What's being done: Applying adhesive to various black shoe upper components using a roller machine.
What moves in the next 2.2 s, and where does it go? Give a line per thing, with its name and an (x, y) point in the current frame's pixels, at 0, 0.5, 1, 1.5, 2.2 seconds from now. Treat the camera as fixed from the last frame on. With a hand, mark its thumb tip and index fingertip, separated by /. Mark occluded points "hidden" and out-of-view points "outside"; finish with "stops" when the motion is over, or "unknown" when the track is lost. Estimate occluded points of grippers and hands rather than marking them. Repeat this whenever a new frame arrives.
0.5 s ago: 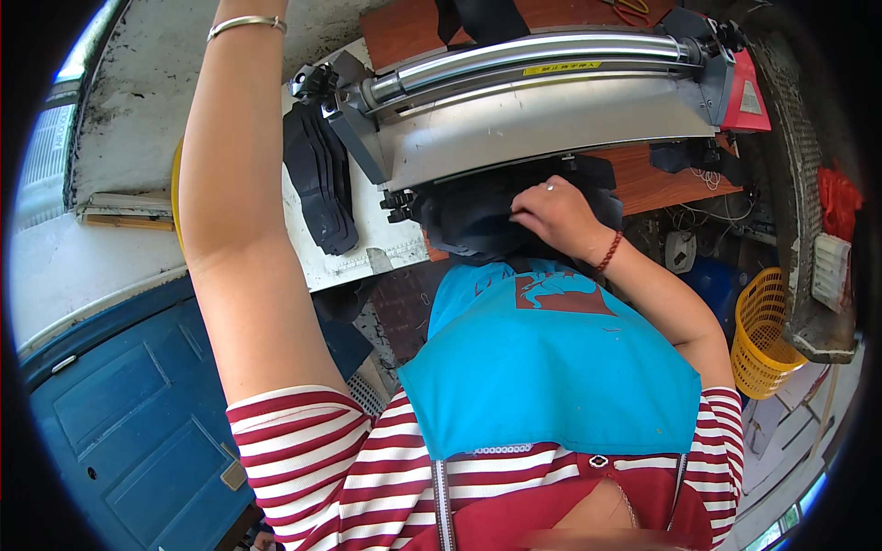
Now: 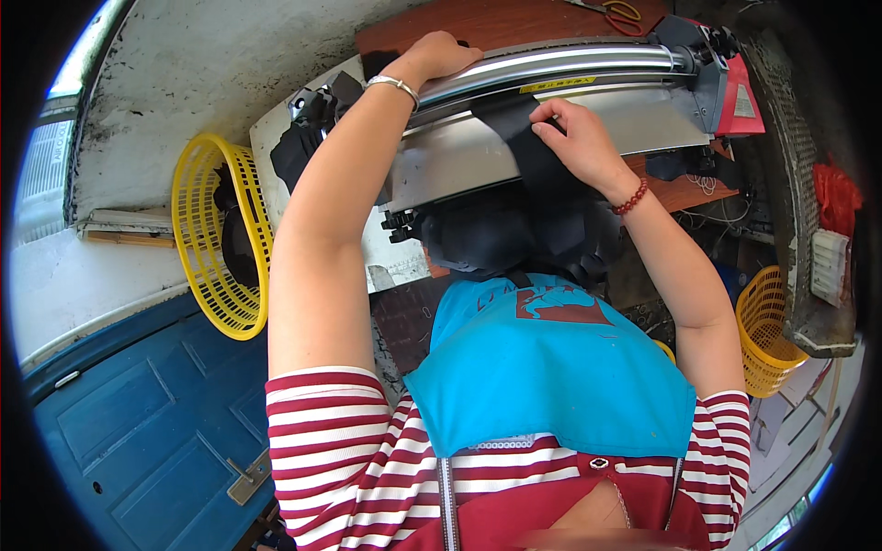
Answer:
black shoe upper piece: (531, 149) (530, 121) (474, 32) hidden hidden
black shoe upper piece: hidden (489, 235) (489, 232) (537, 149) (478, 49)
left hand: (465, 55)/(453, 58) outside/(436, 6) outside (483, 60)/(459, 67) outside
right hand: (533, 127)/(532, 118) (527, 226)/(529, 213) (522, 229)/(522, 218) (540, 120)/(539, 111) (518, 239)/(517, 220)

